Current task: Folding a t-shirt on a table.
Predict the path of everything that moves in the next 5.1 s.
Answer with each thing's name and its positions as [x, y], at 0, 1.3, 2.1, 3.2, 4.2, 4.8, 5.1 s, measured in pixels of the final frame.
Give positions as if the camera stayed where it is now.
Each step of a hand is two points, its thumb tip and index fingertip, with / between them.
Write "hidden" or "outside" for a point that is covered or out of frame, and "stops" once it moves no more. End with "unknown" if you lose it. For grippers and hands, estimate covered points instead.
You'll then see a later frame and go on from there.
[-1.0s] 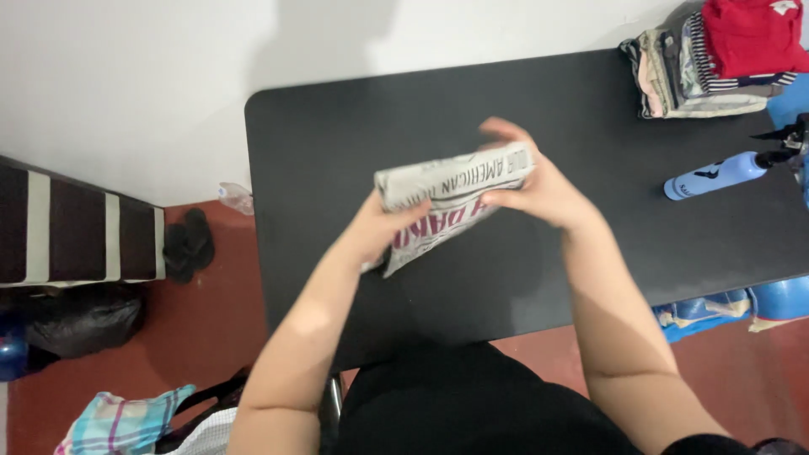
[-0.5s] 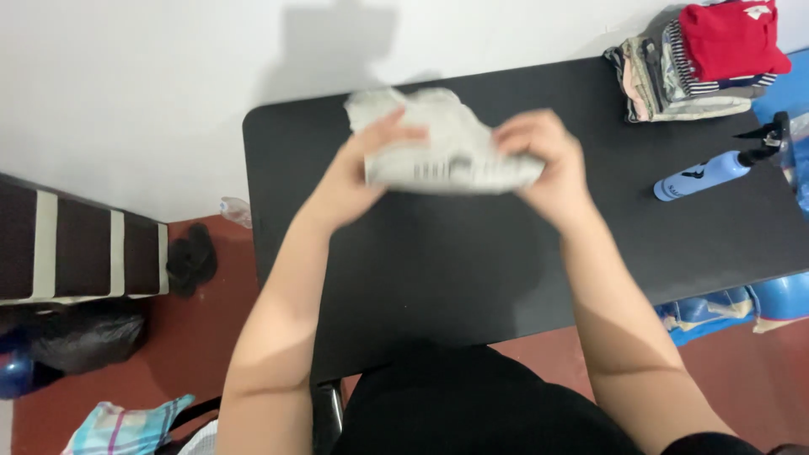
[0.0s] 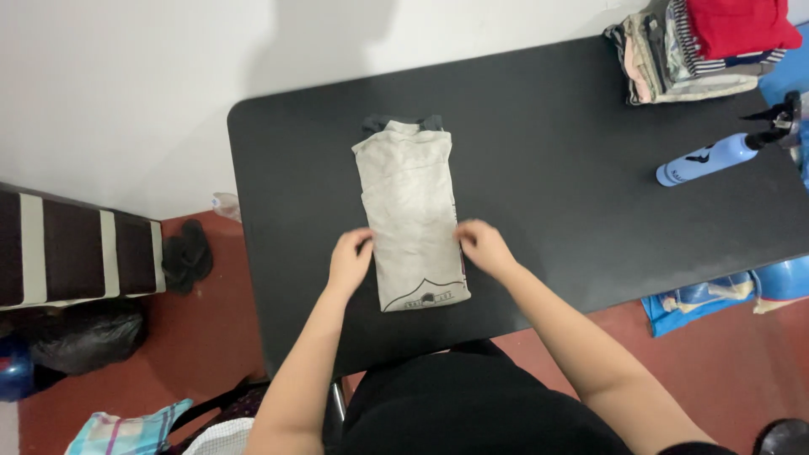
gray printed t-shirt with dark collar: [412, 215] [426, 212] [431, 193] [426, 211] [421, 197] stops
left hand: [373, 242]/[374, 231] [376, 133]/[363, 123] [390, 128]/[374, 119] [391, 262]/[422, 242] [396, 197]/[386, 203] [397, 174]/[384, 174] [384, 171]/[379, 161]
right hand: [460, 240]/[455, 236] [436, 132]/[452, 126] [465, 121]/[479, 119] [468, 255]/[447, 244] [467, 183]/[472, 182] [456, 174]/[449, 165] [455, 181]/[454, 155]

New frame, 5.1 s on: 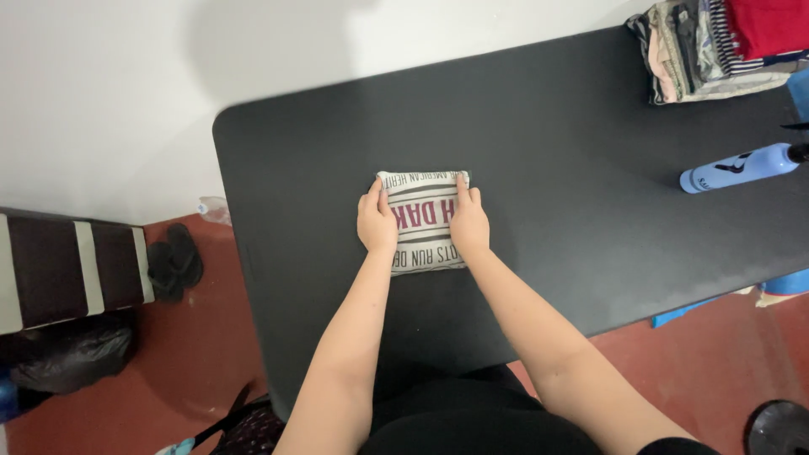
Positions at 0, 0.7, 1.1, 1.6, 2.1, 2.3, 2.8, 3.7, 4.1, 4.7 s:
gray printed t-shirt with dark collar: [423, 221] [424, 225] [425, 233] [464, 251] [483, 286] [477, 287] [535, 264] outside outside [774, 47]
left hand: [384, 193]/[379, 181] [419, 212]/[414, 182] [465, 308]/[443, 241] [463, 254]/[449, 232] [449, 272]/[427, 257] [451, 283]/[421, 265] [513, 245]/[487, 220] outside outside outside/[785, 4]
right hand: [461, 205]/[461, 177] [420, 205]/[420, 174] [433, 208]/[461, 195] [511, 220]/[507, 211] [538, 287]/[546, 267] [508, 300]/[528, 273] [582, 242]/[595, 208] outside outside [803, 22]/outside

